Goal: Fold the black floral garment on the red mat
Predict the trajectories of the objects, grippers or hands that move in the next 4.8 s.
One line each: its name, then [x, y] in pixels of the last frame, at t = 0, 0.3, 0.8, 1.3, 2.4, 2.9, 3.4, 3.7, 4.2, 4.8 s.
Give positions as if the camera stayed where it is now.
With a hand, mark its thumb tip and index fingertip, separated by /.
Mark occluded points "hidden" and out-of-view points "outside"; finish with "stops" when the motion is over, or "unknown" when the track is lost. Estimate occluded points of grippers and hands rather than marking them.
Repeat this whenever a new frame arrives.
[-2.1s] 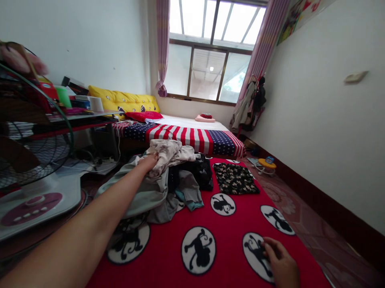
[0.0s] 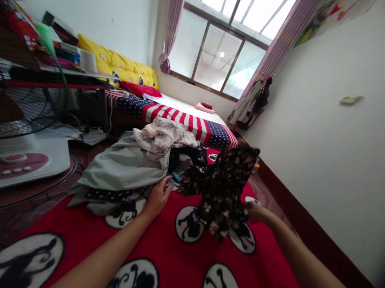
black floral garment: [223, 189] [209, 203] [206, 213] hidden [204, 221] [201, 215] [204, 218] [207, 223] [200, 226] [202, 251]
left hand: [171, 186]/[173, 177] [175, 189]/[176, 180] [172, 187]/[174, 180] [173, 188]/[175, 180] [125, 220]/[127, 207] unknown
right hand: [243, 200]/[244, 200] [233, 209]/[231, 203] [187, 252]/[189, 250] unknown

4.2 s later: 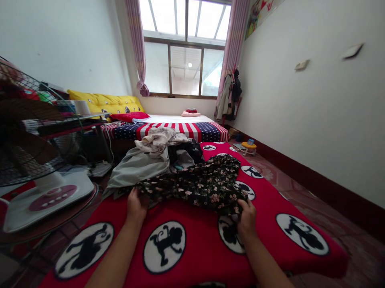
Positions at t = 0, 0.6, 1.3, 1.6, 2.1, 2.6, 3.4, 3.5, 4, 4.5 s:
black floral garment: [202, 184] [205, 195] [210, 194] [208, 197] [208, 196] [208, 196] [209, 194] [209, 193] [213, 196] [212, 196]
left hand: [140, 186]/[142, 184] [129, 184]/[126, 177] [187, 228]/[194, 205] [173, 204]/[179, 204] [174, 196]/[175, 195] [168, 191]/[169, 190] [181, 205]/[183, 203] [182, 206]/[183, 206] [182, 207]/[183, 209] [172, 197]/[169, 183]
right hand: [238, 198]/[238, 194] [261, 200]/[279, 197] [209, 217]/[205, 215] [205, 245]/[204, 219] [232, 179]/[230, 182] [229, 211]/[233, 202] [234, 194]/[233, 195] [227, 198]/[231, 199] [251, 185]/[252, 187] [254, 187]/[255, 187]

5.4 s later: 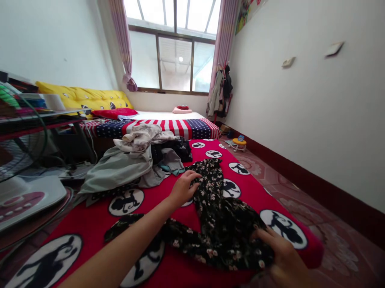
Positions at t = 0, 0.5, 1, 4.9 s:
black floral garment: [220, 220] [251, 226] [226, 233] [187, 204]
left hand: [199, 183]/[203, 178] [220, 191]/[220, 177] [153, 203]/[158, 200] [112, 261]/[126, 253]

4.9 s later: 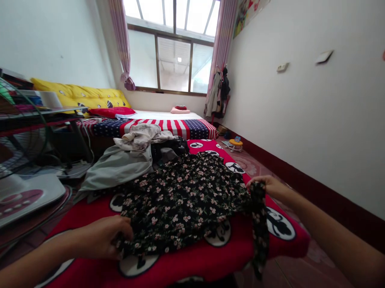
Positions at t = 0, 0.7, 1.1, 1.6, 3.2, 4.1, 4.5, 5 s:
black floral garment: [186, 200] [183, 201] [168, 193] [166, 193] [167, 192] [164, 193] [163, 195] [164, 196]
left hand: [115, 253]/[129, 246] [151, 181]/[154, 180] [118, 153]/[116, 151] [151, 229]/[151, 221] [146, 240]/[148, 228] [107, 256]/[111, 256] [89, 276]/[103, 249] [99, 266]/[103, 257]
right hand: [254, 191]/[245, 191] [195, 242]/[188, 228] [161, 224]/[156, 221] [256, 249]/[259, 245] [239, 190]/[235, 183] [206, 209]/[202, 196] [222, 213]/[221, 208] [215, 209]/[214, 209]

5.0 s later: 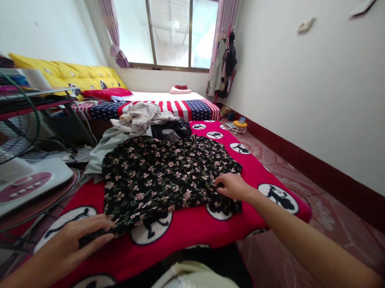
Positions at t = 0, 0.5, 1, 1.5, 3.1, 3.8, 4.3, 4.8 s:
black floral garment: [168, 176] [161, 165] [163, 163] [161, 163] [144, 168] [160, 169] [165, 168] [178, 182]
left hand: [112, 236]/[115, 229] [126, 165]/[123, 166] [139, 207]/[143, 196] [162, 194]/[162, 188] [186, 158]/[183, 152] [185, 198]/[193, 182] [120, 207]/[129, 197] [109, 219]/[116, 218]
right hand: [220, 187]/[219, 187] [215, 151]/[216, 143] [227, 169]/[226, 159] [221, 168]/[219, 159] [207, 129]/[208, 129] [215, 174]/[216, 160] [224, 185]/[222, 177] [252, 176]/[249, 173]

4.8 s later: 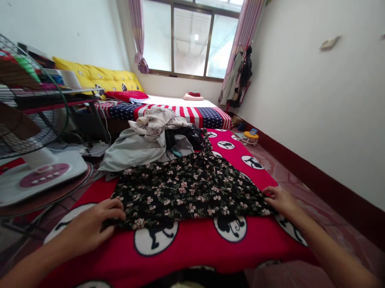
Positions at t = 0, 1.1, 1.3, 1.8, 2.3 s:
black floral garment: [186, 190] [181, 190] [181, 189] [183, 195] [180, 194]
left hand: [116, 220]/[122, 221] [126, 191]/[127, 186] [122, 188]/[127, 184] [124, 212]/[122, 207] [126, 197]/[123, 200]
right hand: [265, 194]/[262, 191] [241, 190]/[245, 192] [242, 189]/[243, 187] [252, 208]/[251, 202] [216, 185]/[217, 176]

